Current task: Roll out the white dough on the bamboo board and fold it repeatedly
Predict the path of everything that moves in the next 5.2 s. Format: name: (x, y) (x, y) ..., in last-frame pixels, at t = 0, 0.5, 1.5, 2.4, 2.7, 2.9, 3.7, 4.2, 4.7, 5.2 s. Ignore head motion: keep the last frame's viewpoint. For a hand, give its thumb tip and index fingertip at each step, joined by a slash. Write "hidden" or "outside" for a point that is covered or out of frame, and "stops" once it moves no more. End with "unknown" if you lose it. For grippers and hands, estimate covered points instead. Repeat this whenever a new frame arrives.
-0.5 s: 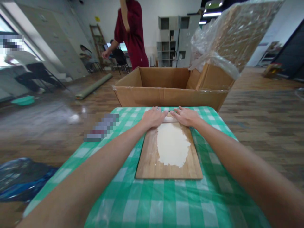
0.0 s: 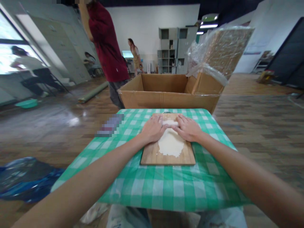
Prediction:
left hand: (167, 124)/(162, 117) (168, 128)/(163, 120) (167, 120)/(164, 117) (169, 119)/(166, 115) (169, 116)/(168, 116) (169, 115)/(165, 116) (167, 134)/(164, 122) (168, 116)/(166, 116) (168, 115)/(165, 116) (161, 124)/(164, 123)
right hand: (172, 127)/(176, 118) (174, 131)/(177, 119) (172, 124)/(175, 117) (171, 120)/(174, 117) (171, 114)/(173, 115) (172, 116)/(173, 116) (173, 141)/(177, 123) (172, 117)/(172, 114) (172, 116)/(174, 113) (174, 130)/(176, 120)

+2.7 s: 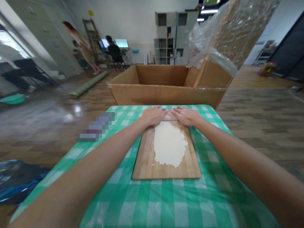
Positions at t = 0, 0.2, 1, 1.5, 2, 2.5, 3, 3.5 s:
wooden rolling pin: (169, 118) (169, 119) (169, 127) (170, 119) (169, 118) (169, 125) (169, 131) (165, 122)
left hand: (168, 114)/(166, 114) (168, 113)/(164, 114) (166, 137)/(162, 121) (167, 114)/(165, 113) (167, 113)/(163, 114) (159, 124)/(162, 122) (160, 129)/(157, 124) (159, 115)/(159, 113)
right hand: (171, 112)/(172, 113) (171, 115)/(173, 113) (173, 146)/(178, 123) (172, 115)/(172, 112) (172, 114)/(174, 111) (175, 132)/(177, 119) (181, 147)/(178, 126) (174, 120)/(173, 118)

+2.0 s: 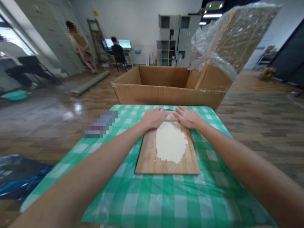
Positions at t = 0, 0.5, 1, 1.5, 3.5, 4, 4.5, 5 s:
wooden rolling pin: (171, 118) (170, 124) (170, 130) (166, 122) (166, 120) (169, 125) (170, 131) (169, 121)
left hand: (168, 113)/(165, 114) (161, 124)/(163, 122) (162, 128)/(159, 124) (161, 115)/(160, 113) unknown
right hand: (173, 114)/(175, 111) (175, 131)/(177, 119) (181, 145)/(179, 126) (175, 119)/(174, 118) (172, 116)/(173, 114) (175, 127)/(177, 122) (177, 151)/(180, 127) (174, 117)/(173, 116)

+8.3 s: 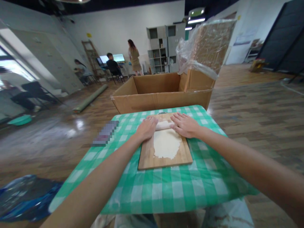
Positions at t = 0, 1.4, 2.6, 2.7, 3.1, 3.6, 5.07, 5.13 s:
wooden rolling pin: (164, 125) (168, 130) (169, 130) (168, 130) (168, 133) (163, 125) (171, 132) (171, 130)
left hand: (156, 121)/(156, 119) (163, 134)/(159, 126) (163, 131)/(160, 125) (163, 135)/(159, 127) (164, 138)/(158, 130) (157, 118)/(157, 118) (165, 129)/(163, 122) (166, 127)/(164, 122)
right hand: (171, 126)/(170, 118) (175, 144)/(176, 127) (175, 140)/(176, 125) (176, 144)/(177, 126) (182, 148)/(178, 130) (170, 122)/(170, 117) (173, 142)/(179, 127) (173, 136)/(179, 125)

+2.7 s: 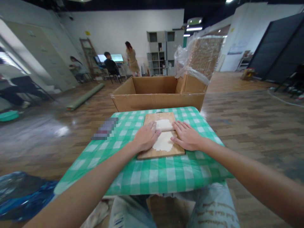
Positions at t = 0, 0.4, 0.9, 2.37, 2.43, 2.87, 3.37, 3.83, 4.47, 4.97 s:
wooden rolling pin: (164, 127) (164, 130) (160, 124) (167, 129) (167, 127) (167, 123) (166, 121) (170, 128) (168, 127) (166, 124)
left hand: (160, 131)/(156, 124) (160, 134)/(155, 127) (155, 117)/(155, 117) (162, 126)/(160, 120) (163, 124)/(161, 121) (164, 117)/(162, 116) (163, 120)/(161, 121) (167, 129)/(162, 123) (165, 126)/(159, 121) (163, 119)/(161, 119)
right hand: (171, 139)/(173, 124) (176, 142)/(173, 127) (166, 120)/(166, 116) (168, 137)/(174, 125) (169, 132)/(174, 123) (170, 117)/(174, 118) (169, 115)/(170, 114) (175, 132)/(176, 125) (172, 131)/(174, 122) (169, 125)/(170, 121)

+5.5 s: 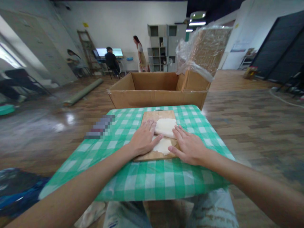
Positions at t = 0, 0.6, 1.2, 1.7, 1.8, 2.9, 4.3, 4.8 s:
wooden rolling pin: (164, 132) (169, 125) (166, 131) (164, 135) (164, 132) (164, 128) (166, 126) (159, 135)
left hand: (162, 136)/(157, 124) (165, 120)/(162, 117) (161, 134)/(158, 124) (160, 142)/(155, 129) (160, 136)/(156, 127) (157, 127)/(156, 123) (160, 119)/(160, 120) (152, 139)/(149, 129)
right hand: (169, 148)/(173, 130) (174, 123)/(171, 120) (171, 133)/(174, 125) (168, 145)/(174, 128) (168, 138)/(173, 125) unknown

